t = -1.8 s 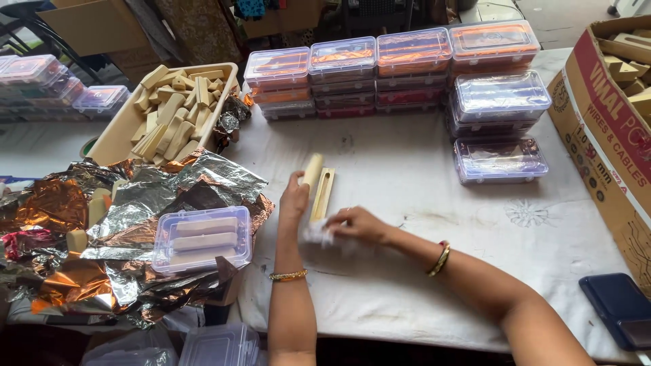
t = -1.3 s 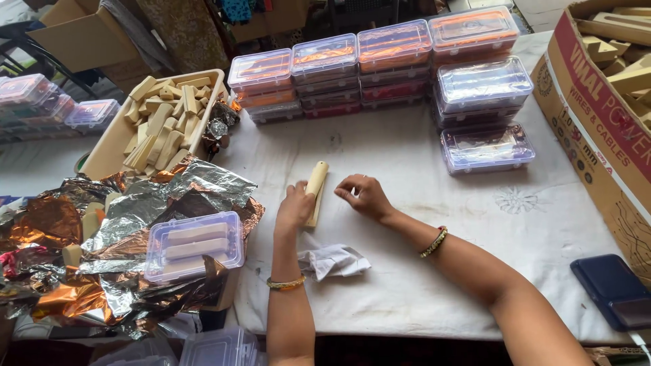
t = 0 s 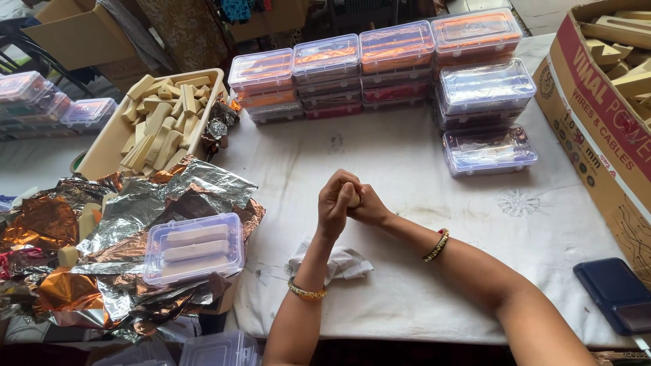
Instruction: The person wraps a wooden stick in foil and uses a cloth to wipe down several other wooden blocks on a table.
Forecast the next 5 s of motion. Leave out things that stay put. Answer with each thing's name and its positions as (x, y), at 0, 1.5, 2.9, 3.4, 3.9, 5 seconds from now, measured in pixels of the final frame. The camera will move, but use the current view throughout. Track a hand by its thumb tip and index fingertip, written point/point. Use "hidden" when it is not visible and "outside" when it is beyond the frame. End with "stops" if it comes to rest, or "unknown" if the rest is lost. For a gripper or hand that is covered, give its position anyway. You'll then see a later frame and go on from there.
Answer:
smooth wooden stick: (352, 198) (353, 190) (331, 176) (315, 166) (262, 141) (415, 164)
grooved wooden block: hidden hidden (331, 180) (309, 170) (251, 147) (409, 169)
silver and copper foil sheet: (218, 186) (218, 186) (227, 170) (215, 171) (204, 173) (322, 196)
left hand: (348, 183)/(356, 186) (361, 182)/(355, 175) (253, 183)/(260, 169) (252, 185)/(245, 167) (252, 177)/(221, 163) (372, 189)/(378, 185)
right hand: (336, 206)/(340, 202) (339, 201)/(340, 193) (337, 194)/(334, 166) (305, 191)/(315, 184) (254, 172)/(263, 160) (394, 184)/(402, 182)

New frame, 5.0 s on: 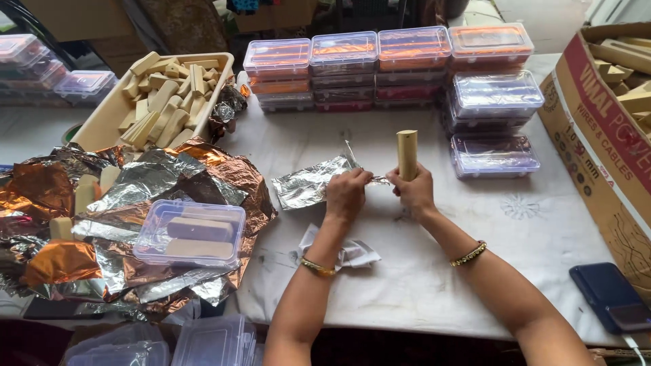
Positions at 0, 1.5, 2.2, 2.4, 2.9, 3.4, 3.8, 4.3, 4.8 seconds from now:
smooth wooden stick: (407, 158) (383, 177) (380, 173) (377, 175) (376, 186) (372, 187) (368, 187) hidden hidden
grooved wooden block: (403, 160) (381, 180) (378, 177) (376, 179) (376, 192) (371, 191) hidden hidden hidden
silver and copper foil sheet: (317, 182) (325, 158) (378, 185) (384, 159) (384, 160) (385, 161) (381, 159) (376, 164) (378, 167)
left hand: (365, 179)/(371, 176) (337, 193)/(351, 184) (373, 224)/(377, 220) (347, 191)/(351, 183) (356, 199)/(357, 195) (357, 189)/(354, 188) (354, 187)/(351, 185) stops
right hand: (386, 176)/(394, 174) (395, 192)/(387, 174) (384, 190)/(379, 167) (392, 192)/(384, 169) (386, 196)/(381, 179) (382, 193)/(378, 183) (380, 207)/(378, 184) (395, 182)/(390, 177) (395, 181)/(393, 177)

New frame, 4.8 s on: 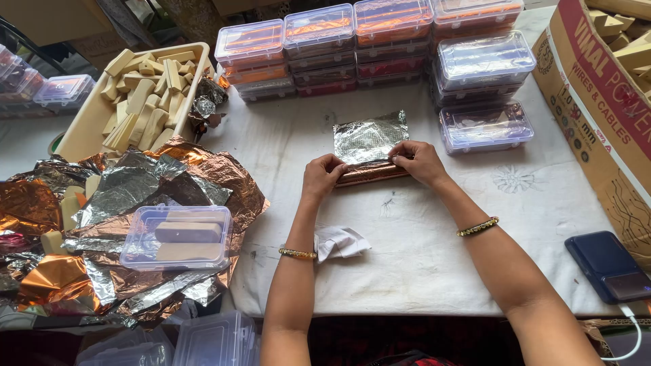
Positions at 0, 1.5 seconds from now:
right hand: (392, 158)/(389, 154) (376, 177)/(376, 166)

